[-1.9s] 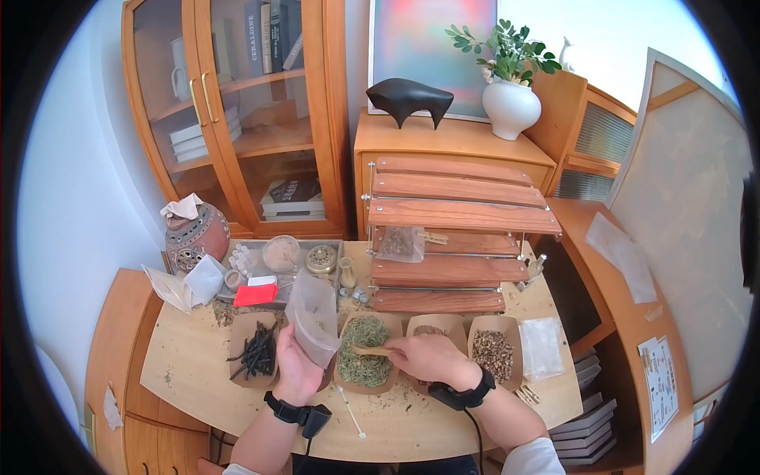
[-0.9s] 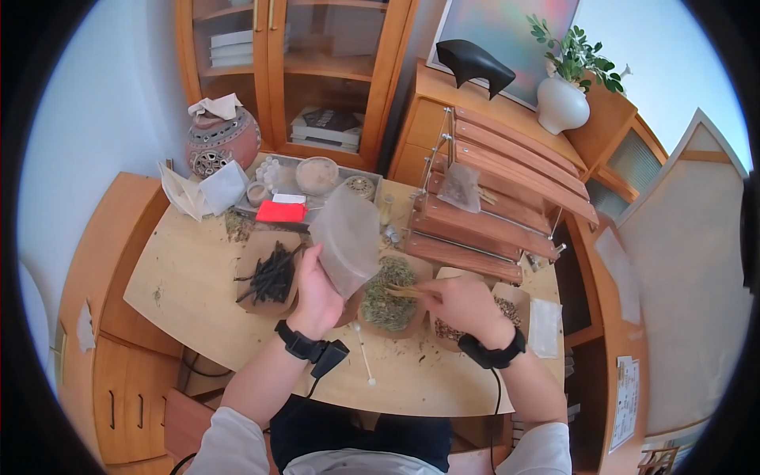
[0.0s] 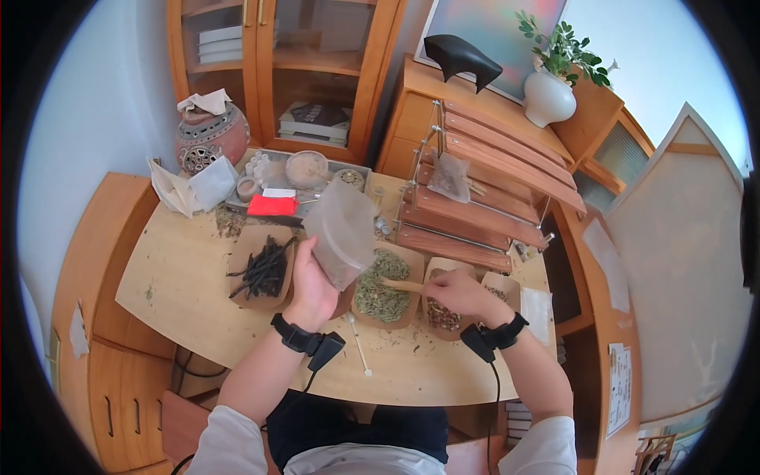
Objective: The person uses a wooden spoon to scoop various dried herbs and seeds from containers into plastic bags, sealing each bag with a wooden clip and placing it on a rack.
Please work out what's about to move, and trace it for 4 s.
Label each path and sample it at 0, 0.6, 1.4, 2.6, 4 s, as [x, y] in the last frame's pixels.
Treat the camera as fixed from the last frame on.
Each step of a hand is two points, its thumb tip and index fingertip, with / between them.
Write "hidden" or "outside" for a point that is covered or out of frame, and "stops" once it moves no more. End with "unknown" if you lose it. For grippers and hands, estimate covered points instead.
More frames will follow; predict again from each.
wooden spoon-like tongs: [410, 286] [411, 282] [427, 256] [406, 291] [425, 288]
right hand: [424, 289]/[427, 292] [433, 294]/[428, 293] [454, 272]/[450, 269] [423, 301]/[422, 300] [444, 293]/[444, 293]

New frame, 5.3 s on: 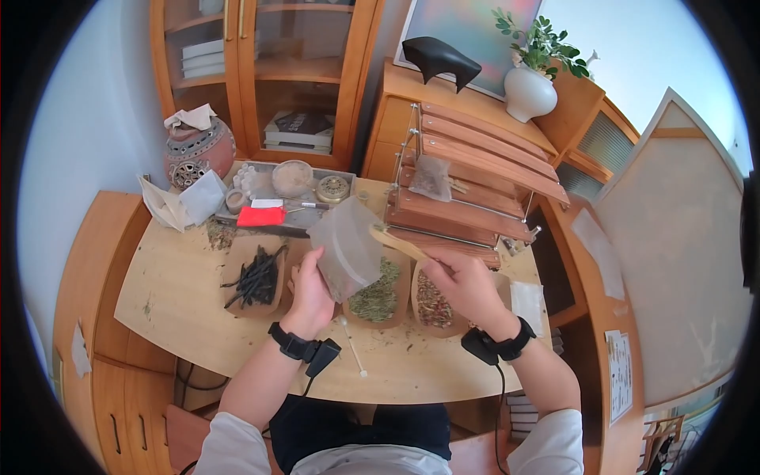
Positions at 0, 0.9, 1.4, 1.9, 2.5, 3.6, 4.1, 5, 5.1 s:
wooden spoon-like tongs: [405, 247] [396, 284] [403, 282] [398, 286] [402, 320] [402, 288] [396, 289] [395, 254] [398, 251]
right hand: [427, 265]/[424, 254] [407, 287]/[407, 283] [417, 283]/[417, 285] [410, 293]/[408, 287] [424, 331]/[419, 320] [417, 293]/[419, 292] [406, 297]/[405, 289] [414, 266]/[418, 256] [424, 266]/[425, 261]

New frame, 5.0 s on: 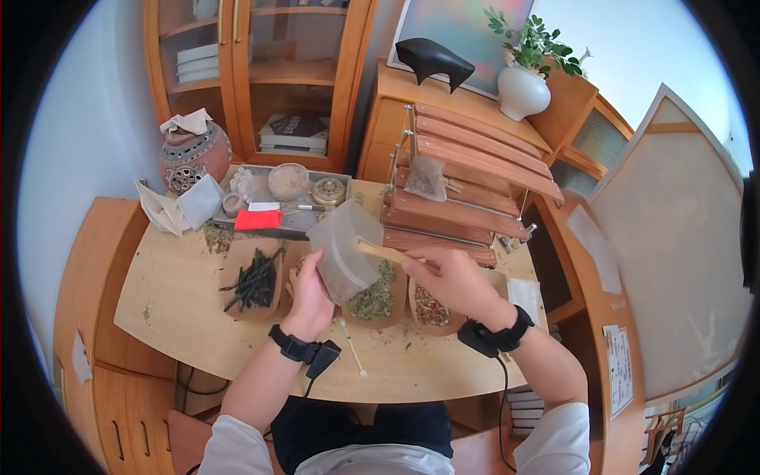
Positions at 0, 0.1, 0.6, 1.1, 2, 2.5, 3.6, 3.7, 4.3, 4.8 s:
translucent plastic bag: [347, 251] [344, 249] [333, 246] stops
wooden spoon-like tongs: [392, 254] [395, 251] [401, 278] [409, 273] [392, 285] [405, 248] [396, 294] [402, 289] [392, 294] [395, 280]
left hand: [319, 249]/[338, 241] [317, 249]/[336, 241] [306, 248]/[324, 238] [306, 246]/[324, 236] [307, 246]/[326, 236] [309, 249]/[327, 241] [302, 247]/[319, 236] stops
right hand: [411, 266]/[414, 256] [420, 265]/[421, 260] [419, 286]/[419, 279] [425, 279]/[427, 276] [405, 295]/[405, 287] [426, 267]/[427, 255] [408, 304]/[405, 297] [424, 296]/[421, 294] [406, 301]/[405, 295] [411, 293]/[409, 285]

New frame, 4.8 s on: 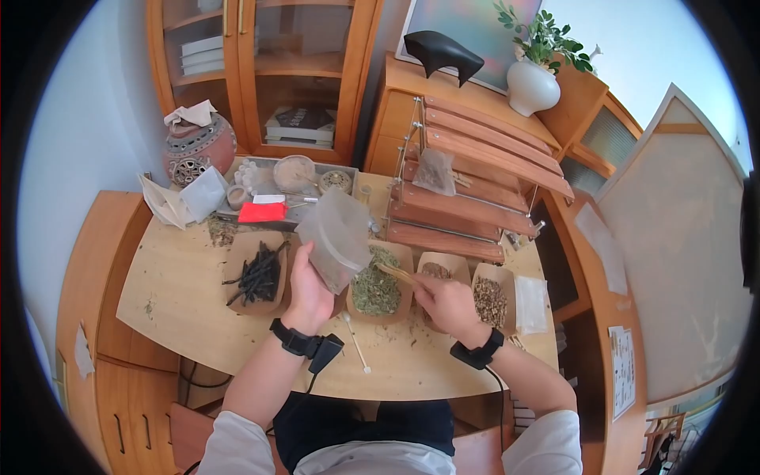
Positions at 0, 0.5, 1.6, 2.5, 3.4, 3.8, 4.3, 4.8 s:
wooden spoon-like tongs: [401, 275] [407, 240] [414, 270] [398, 278] [411, 284] [399, 281] [398, 269] [399, 241]
right hand: [418, 290]/[416, 280] [430, 261]/[427, 248] [435, 274]/[434, 274] [418, 285]/[416, 282] [430, 286]/[430, 286] [408, 292]/[408, 286] [413, 285]/[412, 274] [422, 260]/[420, 246]

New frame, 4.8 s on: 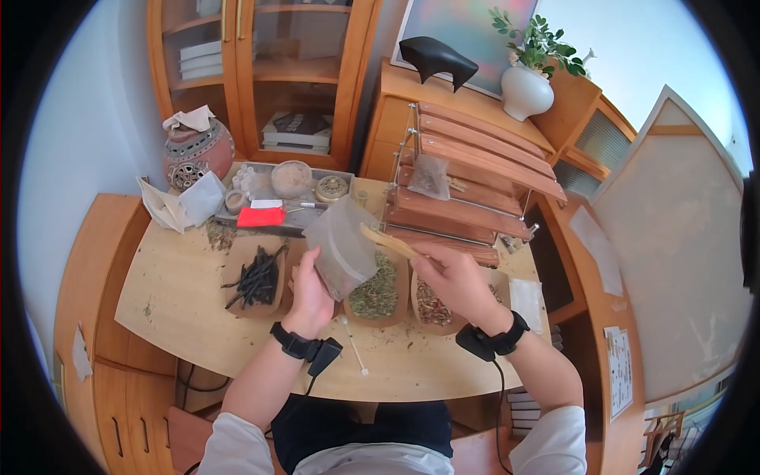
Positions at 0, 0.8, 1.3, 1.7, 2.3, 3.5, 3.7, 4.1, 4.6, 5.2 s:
translucent plastic bag: [342, 247] [331, 241] [324, 294] [333, 355] [322, 342] [319, 260] [329, 234] [340, 237] [336, 249] [338, 249]
wooden spoon-like tongs: [395, 245] [425, 309] [432, 339] [441, 336] [427, 341] [403, 290] [394, 289] [390, 287] [417, 260] [420, 264]
left hand: [316, 247]/[336, 239] [301, 238]/[324, 224] [303, 303]/[329, 292] [310, 361]/[334, 352] [298, 354]/[315, 333] [286, 262]/[311, 249] [297, 234]/[322, 224] [313, 235]/[335, 226] [310, 248]/[330, 240] [309, 250]/[330, 241]
right hand: [418, 262]/[416, 249] [446, 327]/[443, 319] [448, 359]/[439, 351] [453, 358]/[446, 349] [442, 363]/[439, 353] [422, 293]/[423, 294] [409, 295]/[411, 298] [406, 295]/[404, 297] [442, 274]/[430, 278] [448, 277]/[446, 276]

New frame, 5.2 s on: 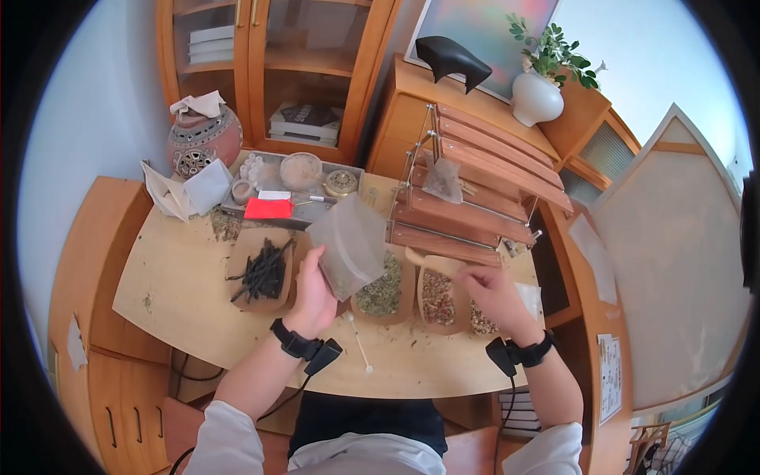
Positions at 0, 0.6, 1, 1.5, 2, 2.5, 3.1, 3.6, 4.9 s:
wooden spoon-like tongs: [431, 265] [404, 286] [398, 298] [408, 281] [400, 254] [386, 281] [412, 279] [399, 283] [397, 261]
left hand: [321, 246]/[341, 237] [319, 242]/[339, 233] [320, 242]/[339, 232] [320, 244]/[338, 234] [331, 248]/[349, 240] [309, 241]/[327, 229] stops
right hand: [458, 279]/[455, 278] [424, 294]/[424, 292] [414, 308]/[414, 301] [426, 295]/[427, 288] [430, 269]/[426, 262] [402, 290]/[401, 287] [433, 282]/[431, 280] [416, 292]/[414, 285] [411, 271]/[413, 270]

